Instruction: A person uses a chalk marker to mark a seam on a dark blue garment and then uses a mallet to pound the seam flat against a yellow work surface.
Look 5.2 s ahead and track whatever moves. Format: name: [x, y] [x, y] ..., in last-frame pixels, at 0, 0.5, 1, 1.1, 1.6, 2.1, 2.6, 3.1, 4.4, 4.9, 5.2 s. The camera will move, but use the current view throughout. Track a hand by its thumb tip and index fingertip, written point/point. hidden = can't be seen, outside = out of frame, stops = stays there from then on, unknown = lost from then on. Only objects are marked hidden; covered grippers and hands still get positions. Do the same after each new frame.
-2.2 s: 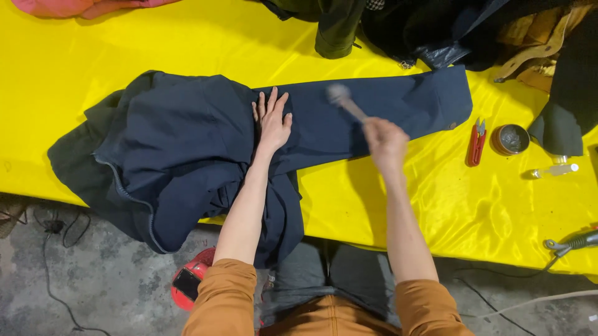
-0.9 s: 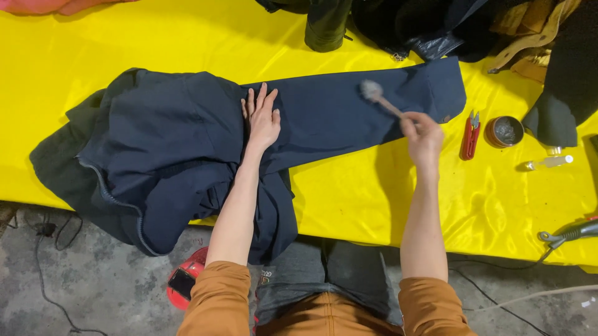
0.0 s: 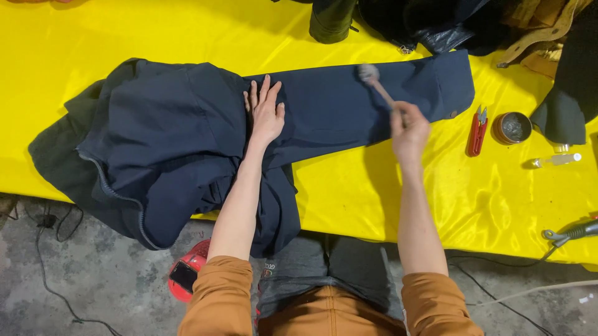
wooden stick mallet with gray padded head: [386, 95] [340, 101] [345, 103] [322, 117] [339, 116] [357, 121] [388, 115] [384, 101] [326, 104] [343, 114] [342, 125]
right hand: [398, 112]/[395, 104] [349, 120]/[348, 110] [354, 121]/[352, 113] [338, 130]/[335, 122] [360, 125]/[355, 118] [377, 121]/[374, 120] [410, 119]/[407, 117] [403, 115]/[397, 109] [337, 124]/[340, 116] [362, 128]/[361, 122] [362, 136]/[360, 128]

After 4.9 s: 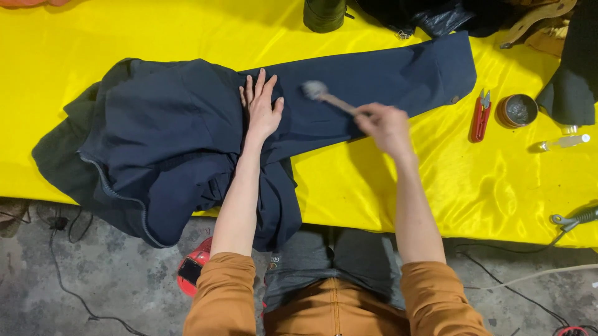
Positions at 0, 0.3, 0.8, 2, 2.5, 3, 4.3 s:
wooden stick mallet with gray padded head: [340, 104] [339, 115] [376, 111] [354, 99] [365, 85] [346, 85] [386, 91]
right hand: [360, 117]/[359, 111] [361, 125]/[358, 118] [399, 118]/[396, 113] [370, 114]/[366, 108] [385, 100]/[381, 94] [362, 100]/[359, 94] [407, 106]/[402, 98]

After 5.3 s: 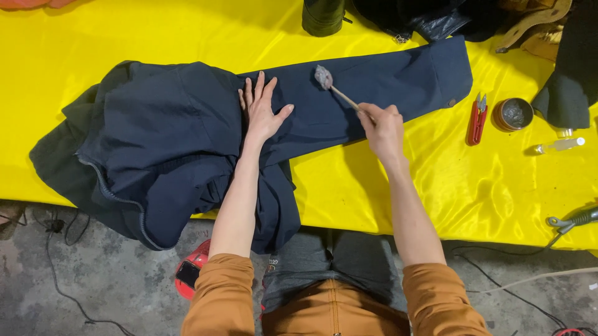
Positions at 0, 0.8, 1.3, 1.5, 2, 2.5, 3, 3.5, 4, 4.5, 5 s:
wooden stick mallet with gray padded head: [343, 96] [308, 108] [351, 91] [323, 99] [371, 91] [326, 108] [337, 120] [340, 125] [370, 115] [324, 114] [321, 101]
left hand: [294, 106]/[276, 79] [291, 104]/[275, 79] [291, 106]/[275, 80] [291, 106]/[276, 80] [291, 105]/[275, 81] [290, 106]/[275, 81] [284, 103]/[274, 81] stops
right hand: [361, 112]/[359, 108] [323, 121]/[322, 115] [363, 110]/[362, 104] [334, 117]/[334, 111] [377, 110]/[378, 105] [341, 124]/[341, 118] [360, 130]/[356, 126] [365, 134]/[359, 128] [393, 115]/[392, 115] [341, 122]/[339, 119] [332, 118]/[332, 114]

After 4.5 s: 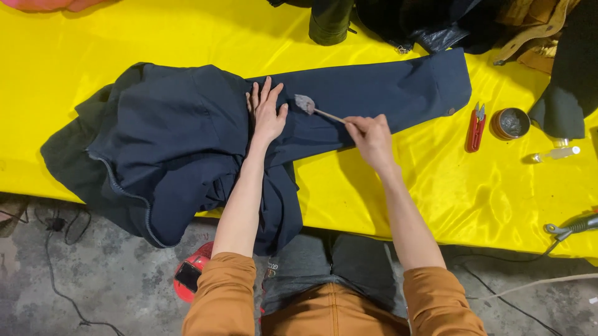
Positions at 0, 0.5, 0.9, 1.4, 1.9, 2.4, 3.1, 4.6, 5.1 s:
wooden stick mallet with gray padded head: [329, 116] [326, 104] [380, 95] [381, 101] [357, 124] [353, 136] [521, 116] [516, 145] [516, 145]
small clear spray bottle with white nozzle: [557, 154] [557, 154] [557, 154] [557, 154] [557, 154] [557, 154] [557, 154] [569, 149] [342, 95]
right hand: [346, 124]/[343, 122] [337, 120]/[337, 117] [388, 112]/[387, 105] [391, 119]/[389, 112] [382, 137]/[374, 131] [382, 144]/[372, 138] [522, 140]/[524, 134] [567, 152]/outside [334, 97]/[346, 77]

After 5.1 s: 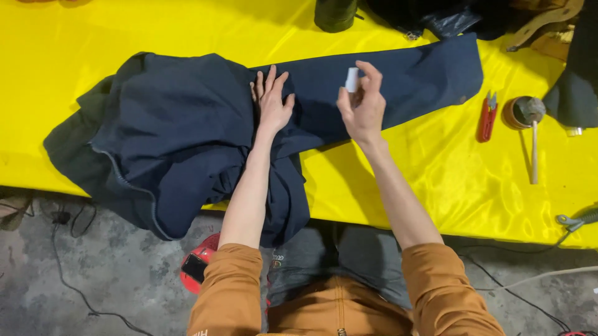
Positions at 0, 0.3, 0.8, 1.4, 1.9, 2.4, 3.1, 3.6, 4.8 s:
small clear spray bottle with white nozzle: [352, 86] [344, 91] [352, 94] [355, 94] [355, 93] [365, 95] [362, 83] [418, 79] [340, 68]
right hand: [343, 88]/[357, 67] [338, 91]/[350, 68] [345, 91]/[351, 78] [348, 91]/[360, 78] [352, 93]/[356, 79] [358, 90]/[361, 80] [353, 80]/[356, 64] [413, 73]/[422, 59] [332, 63]/[335, 53]

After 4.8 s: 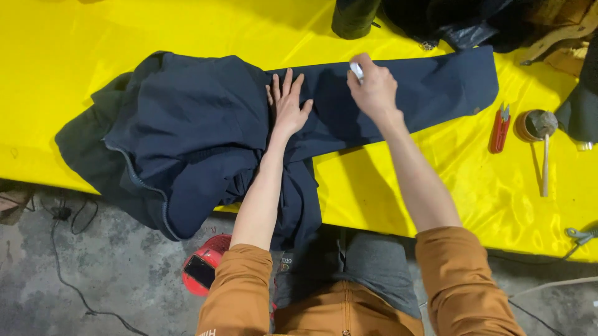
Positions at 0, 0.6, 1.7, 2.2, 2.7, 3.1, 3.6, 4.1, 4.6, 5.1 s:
small clear spray bottle with white nozzle: [359, 76] [414, 97] [421, 101] [458, 51] [355, 90] [570, 122] outside [594, 167] stops
red thread snips: [500, 129] [500, 129] [500, 129] [500, 129] [500, 129] [500, 129] [500, 129] [500, 129] [500, 129] [515, 121]
left hand: [310, 99]/[304, 75] [311, 99]/[303, 76] [326, 111]/[304, 75] stops
right hand: [350, 70]/[353, 60] [405, 91]/[407, 83] [411, 98]/[415, 89] [449, 43]/[457, 32] [347, 88]/[347, 77] [576, 108]/[583, 108] outside [580, 154]/outside [502, 136]/[515, 133] [520, 125]/[527, 117]

